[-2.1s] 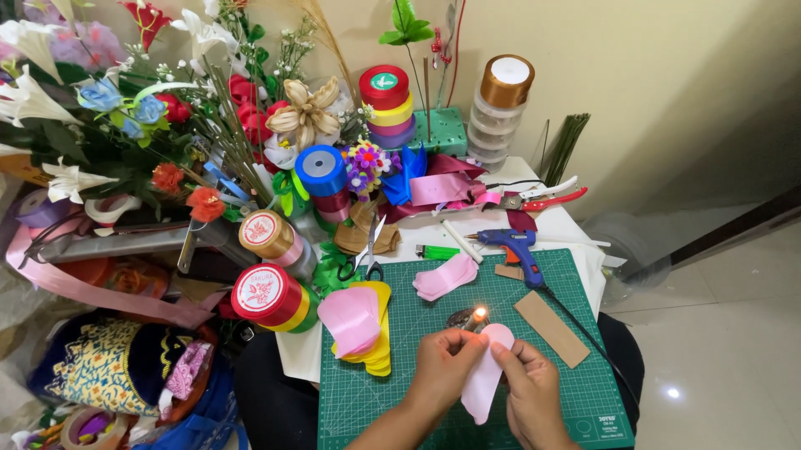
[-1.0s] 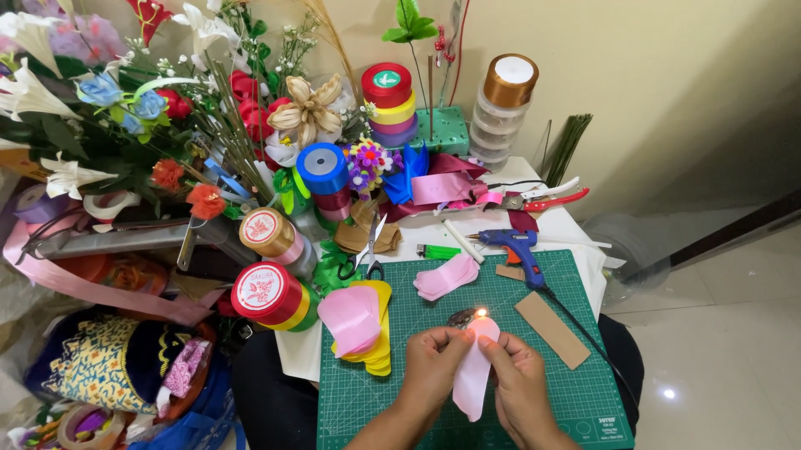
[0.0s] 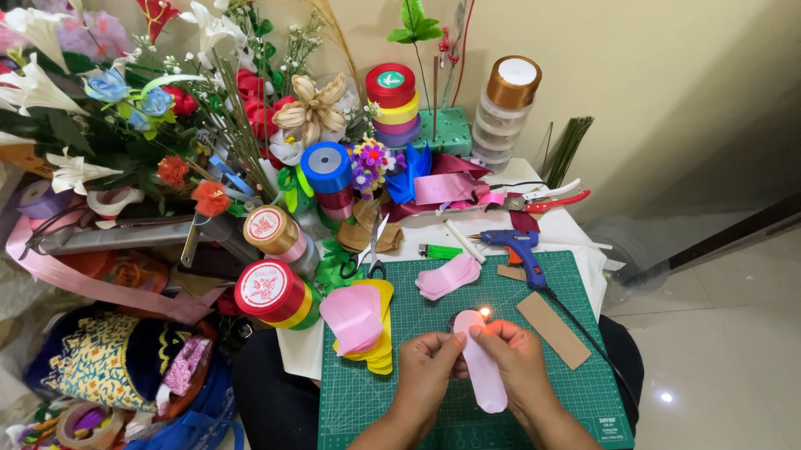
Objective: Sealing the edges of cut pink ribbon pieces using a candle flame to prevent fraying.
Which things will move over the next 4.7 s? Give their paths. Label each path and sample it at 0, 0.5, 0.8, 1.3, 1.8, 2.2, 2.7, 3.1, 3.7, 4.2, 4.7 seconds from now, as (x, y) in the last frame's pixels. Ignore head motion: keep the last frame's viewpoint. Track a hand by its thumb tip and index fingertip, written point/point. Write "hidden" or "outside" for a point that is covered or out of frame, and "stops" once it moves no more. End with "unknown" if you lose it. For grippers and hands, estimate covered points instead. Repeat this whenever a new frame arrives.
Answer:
pink ribbon petal: (482, 363) (485, 365) (491, 367) (497, 371) (479, 397) (476, 406) (458, 397) (436, 364) (450, 272) stops
left hand: (463, 335)/(465, 352) (467, 337)/(471, 352) (474, 340)/(476, 355) (481, 338)/(485, 341) (476, 347)/(479, 354) (473, 353)/(474, 361) (463, 352)/(470, 350) (423, 361)/(426, 356) (440, 266)/(440, 267) (368, 304)/(372, 299) (369, 337)/(369, 309)
right hand: (474, 328)/(484, 350) (479, 332)/(488, 351) (485, 333)/(494, 352) (494, 338)/(500, 357) (482, 349)/(481, 346) (481, 366)/(478, 364) (477, 366)/(484, 334) (486, 372)/(488, 346) (499, 377)/(497, 384) (500, 374)/(497, 403) (464, 415)/(444, 416)

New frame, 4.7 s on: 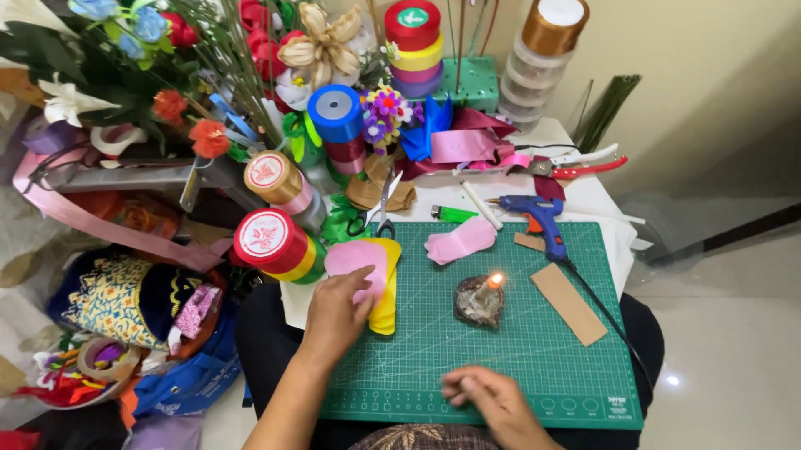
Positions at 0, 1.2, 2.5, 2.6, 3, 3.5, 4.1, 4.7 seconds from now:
pink ribbon petal: (357, 269) (246, 314) (262, 316) (266, 316) (337, 348) (413, 381) (460, 352) (468, 348)
lit candle on a dark base: (479, 301) (474, 301) (491, 292) (487, 297) (465, 314) stops
left hand: (372, 296)/(374, 268) (251, 307)/(228, 284) (268, 313)/(250, 291) (274, 312)/(257, 289) (363, 335)/(345, 292) (437, 367)/(427, 317) (454, 339)/(450, 340) (452, 325)/(453, 335)
right hand: (464, 382)/(444, 381) (463, 331)/(493, 263) (484, 314)/(515, 254) (480, 319)/(506, 258) (457, 338)/(479, 271) (493, 343)/(505, 314) (472, 340)/(471, 339) (472, 322)/(470, 324)

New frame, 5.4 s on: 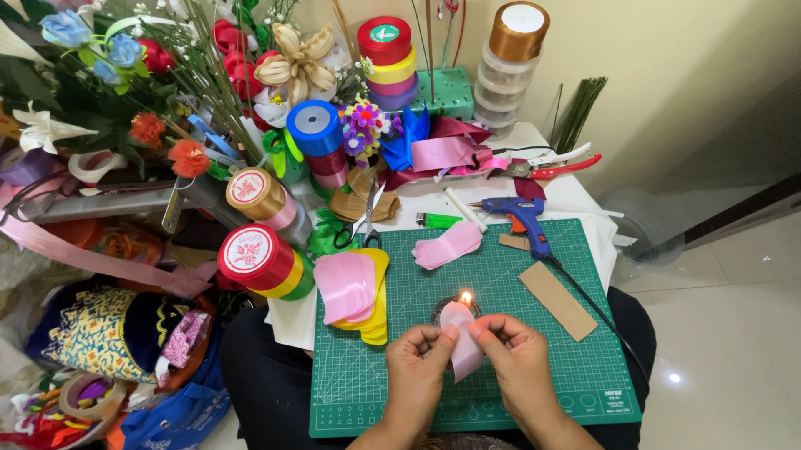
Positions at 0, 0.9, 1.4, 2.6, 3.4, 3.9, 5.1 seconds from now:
pink ribbon petal: (461, 339) (479, 339) (478, 332) (463, 338) (460, 332) (460, 365) (462, 367)
left hand: (453, 331)/(452, 340) (474, 330)/(472, 341) (476, 319)/(477, 328) (458, 328)/(455, 341) (450, 328)/(447, 328) (458, 343)/(460, 353) (456, 374)/(461, 369)
right hand: (473, 327)/(473, 330) (494, 331)/(492, 332) (494, 328)/(493, 328) (478, 329)/(476, 330) (473, 325)/(471, 325) (467, 345)/(463, 342) (471, 368)/(476, 333)

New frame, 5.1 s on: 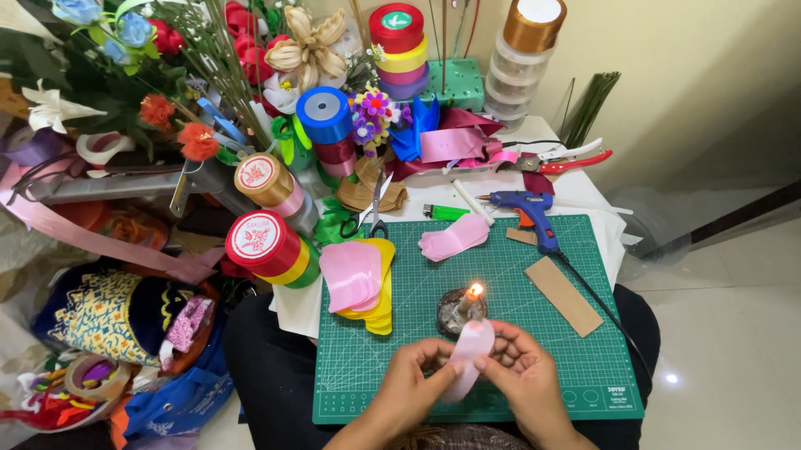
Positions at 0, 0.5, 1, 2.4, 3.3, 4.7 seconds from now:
pink ribbon petal: (468, 357) (469, 362) (486, 358) (485, 327) (472, 332) (485, 332)
left hand: (463, 364)/(468, 360) (468, 347)/(457, 314) (485, 342)/(473, 314) (476, 313)/(479, 319) (467, 320)/(466, 322) (479, 317)/(482, 319)
right hand: (477, 360)/(483, 325) (473, 390)/(473, 380) (489, 344)/(487, 342) (494, 317)/(490, 320) (475, 321)/(475, 324) (498, 327)/(498, 326)

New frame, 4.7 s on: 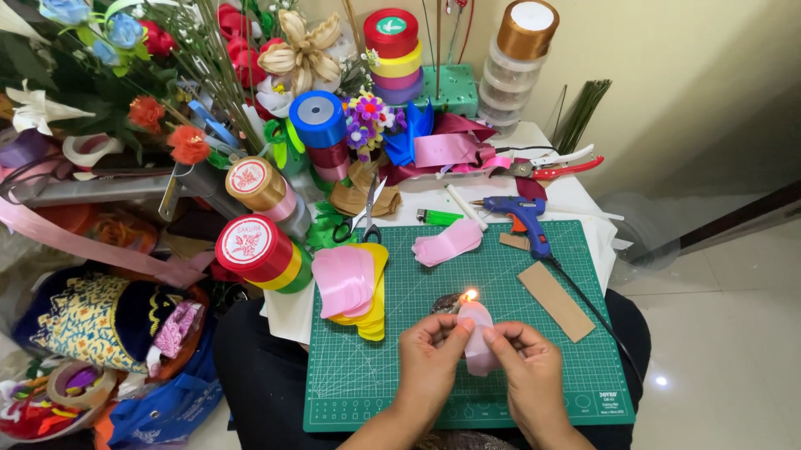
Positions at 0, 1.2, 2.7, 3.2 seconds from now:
pink ribbon petal: (477, 337) (459, 391) (447, 238) (447, 238)
left hand: (471, 323)/(473, 325) (459, 346)/(458, 356) (376, 228)/(393, 211) (357, 320)/(348, 284)
right hand: (489, 333)/(490, 332) (464, 362)/(463, 361) (434, 388)/(436, 388) (432, 383)/(425, 382)

